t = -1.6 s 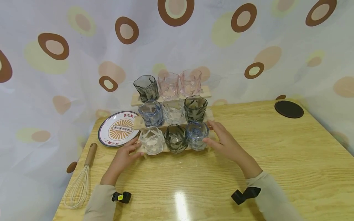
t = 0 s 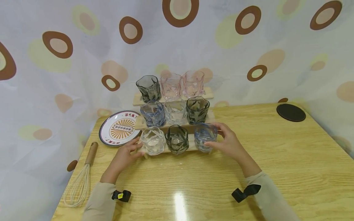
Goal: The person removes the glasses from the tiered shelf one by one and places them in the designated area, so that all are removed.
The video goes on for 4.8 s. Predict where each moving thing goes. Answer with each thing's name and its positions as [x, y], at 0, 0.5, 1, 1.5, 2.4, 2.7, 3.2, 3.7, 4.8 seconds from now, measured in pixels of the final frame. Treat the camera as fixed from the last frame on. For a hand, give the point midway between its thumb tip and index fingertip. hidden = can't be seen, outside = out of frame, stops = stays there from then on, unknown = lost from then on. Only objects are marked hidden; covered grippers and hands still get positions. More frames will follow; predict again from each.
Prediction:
blue faceted glass: [206, 138] [231, 126] [232, 117] [226, 111] [220, 110] stops
right hand: [210, 133] [236, 122] [236, 112] [230, 107] [224, 105] [225, 105] [232, 101] [229, 96] [194, 132]

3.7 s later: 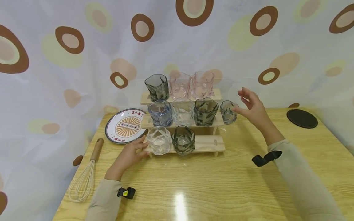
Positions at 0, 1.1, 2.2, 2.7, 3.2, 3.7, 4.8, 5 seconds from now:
dark gray faceted glass: [183, 140] [183, 140] [183, 140] [185, 141] [203, 143] [230, 138] [252, 116] [251, 115]
right hand: [238, 99] [201, 134] [188, 136] [189, 137] [207, 138] [234, 134] [254, 113] [253, 112]

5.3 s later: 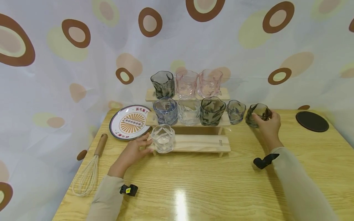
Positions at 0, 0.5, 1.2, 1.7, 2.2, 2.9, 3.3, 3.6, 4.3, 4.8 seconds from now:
clear faceted glass: [163, 139] [163, 139] [163, 139] [163, 139] [163, 139] [163, 139] [163, 139] [163, 139] [162, 140] [175, 146]
right hand: [260, 111] [259, 110] [264, 110] [266, 111] [242, 127] [192, 138] [177, 136] [172, 136] [168, 135] [181, 141]

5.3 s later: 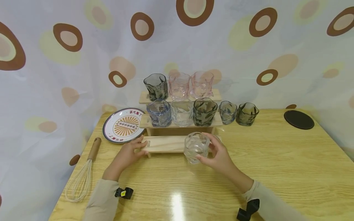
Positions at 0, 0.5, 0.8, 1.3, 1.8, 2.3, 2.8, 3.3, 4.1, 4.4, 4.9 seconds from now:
clear faceted glass: [197, 148] [233, 144] [250, 137] [268, 127] [271, 121] [268, 118] [266, 116] stops
right hand: [202, 143] [240, 140] [256, 132] [272, 121] [273, 117] [270, 115] [268, 114] [268, 114] [273, 105] [259, 102] [226, 106]

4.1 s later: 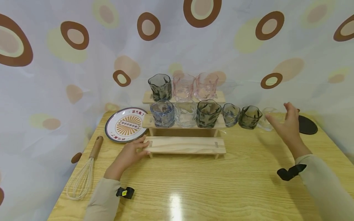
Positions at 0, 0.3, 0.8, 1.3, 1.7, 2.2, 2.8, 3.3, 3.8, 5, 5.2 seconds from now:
dark gray faceted glass: [208, 114] [208, 114] [208, 114] [208, 114] [208, 114] [208, 114] [221, 117] [240, 121] [238, 128] [233, 128] [233, 128]
right hand: [277, 108] [263, 105] [230, 108] [216, 108] [211, 108] [211, 108] [223, 111] [244, 115] [242, 122] [237, 123] [236, 123]

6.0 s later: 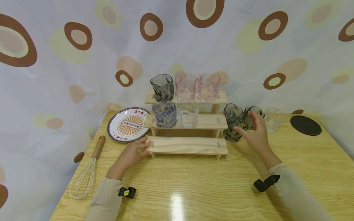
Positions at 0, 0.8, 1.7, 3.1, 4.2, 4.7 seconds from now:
clear faceted glass: [188, 115] [188, 115] [187, 115] [219, 121] [266, 129] [259, 133]
right hand: [243, 119] [213, 111] [194, 108] [224, 116] [270, 124] [264, 126]

